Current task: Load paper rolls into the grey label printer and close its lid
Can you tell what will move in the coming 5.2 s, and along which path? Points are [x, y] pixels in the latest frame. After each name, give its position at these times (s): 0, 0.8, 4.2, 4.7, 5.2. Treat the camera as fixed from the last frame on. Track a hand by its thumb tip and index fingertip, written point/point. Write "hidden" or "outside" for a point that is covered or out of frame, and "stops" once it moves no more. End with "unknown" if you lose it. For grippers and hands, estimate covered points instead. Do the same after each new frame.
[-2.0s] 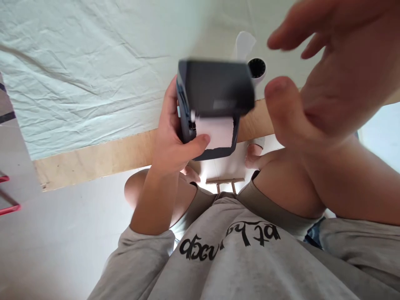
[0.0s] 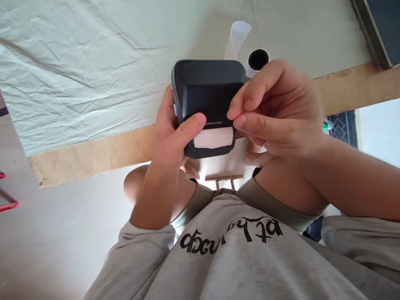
grey label printer: [208, 108] [208, 106] [206, 98] stops
white paper roll with narrow core: hidden hidden [296, 46] [313, 28] [313, 28]
white paper roll with wide black core: [256, 62] [256, 62] [256, 62] [256, 77] [259, 77]
left hand: [199, 115]/[194, 87] [180, 105]/[190, 97] [164, 84]/[197, 85] [162, 86]/[194, 87] [160, 83]/[194, 85]
right hand: [234, 131]/[249, 109] [240, 112]/[248, 106] [277, 73]/[281, 26] [247, 98]/[241, 77] [248, 97]/[245, 74]

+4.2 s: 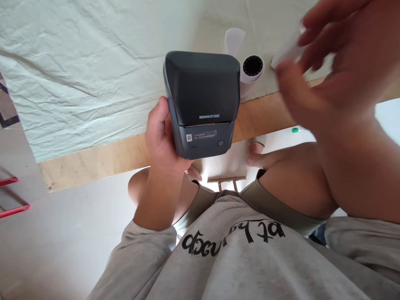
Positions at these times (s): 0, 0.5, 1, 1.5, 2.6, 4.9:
white paper roll with narrow core: [289, 52] [304, 35] stops
white paper roll with wide black core: [250, 73] [249, 83] [252, 84] [252, 79] [312, 67] [224, 80]
left hand: [161, 94]/[193, 93] [160, 95]/[191, 95] [157, 93]/[190, 93] [159, 93]/[190, 95] [160, 89]/[195, 88] [181, 104]/[201, 89]
right hand: [271, 79]/[274, 33] [244, 102]/[237, 82] [244, 100]/[240, 80] [248, 97]/[239, 68] [264, 93]/[302, 17] [223, 105]/[224, 75]

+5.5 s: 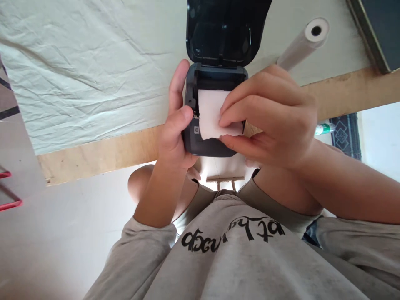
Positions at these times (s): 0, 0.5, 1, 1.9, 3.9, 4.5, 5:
grey label printer: [214, 104] [219, 105] [222, 109] [225, 98] [220, 99] stops
white paper roll with wide black core: [217, 110] [220, 113] [223, 138] [229, 127] [308, 44] [267, 73] [262, 77]
left hand: [192, 106]/[192, 68] [213, 128]/[194, 67] [202, 106]/[210, 85] [191, 78]/[220, 76] [195, 82]/[218, 85] stops
right hand: [223, 130]/[227, 127] [297, 68]/outside [232, 121]/[229, 68] [234, 107]/[230, 57] [300, 61]/[279, 49] [255, 95]/[258, 64] [307, 66]/outside

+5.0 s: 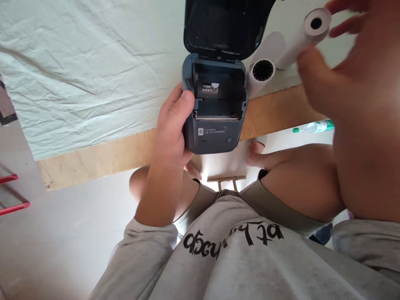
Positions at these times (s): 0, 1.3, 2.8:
white paper roll with narrow core: [304, 37] [237, 87] [223, 133]
left hand: [186, 83]/[211, 85] [191, 84]/[207, 91] [214, 139]/[194, 63]
right hand: [309, 62]/outside [238, 99]/[224, 77] unknown

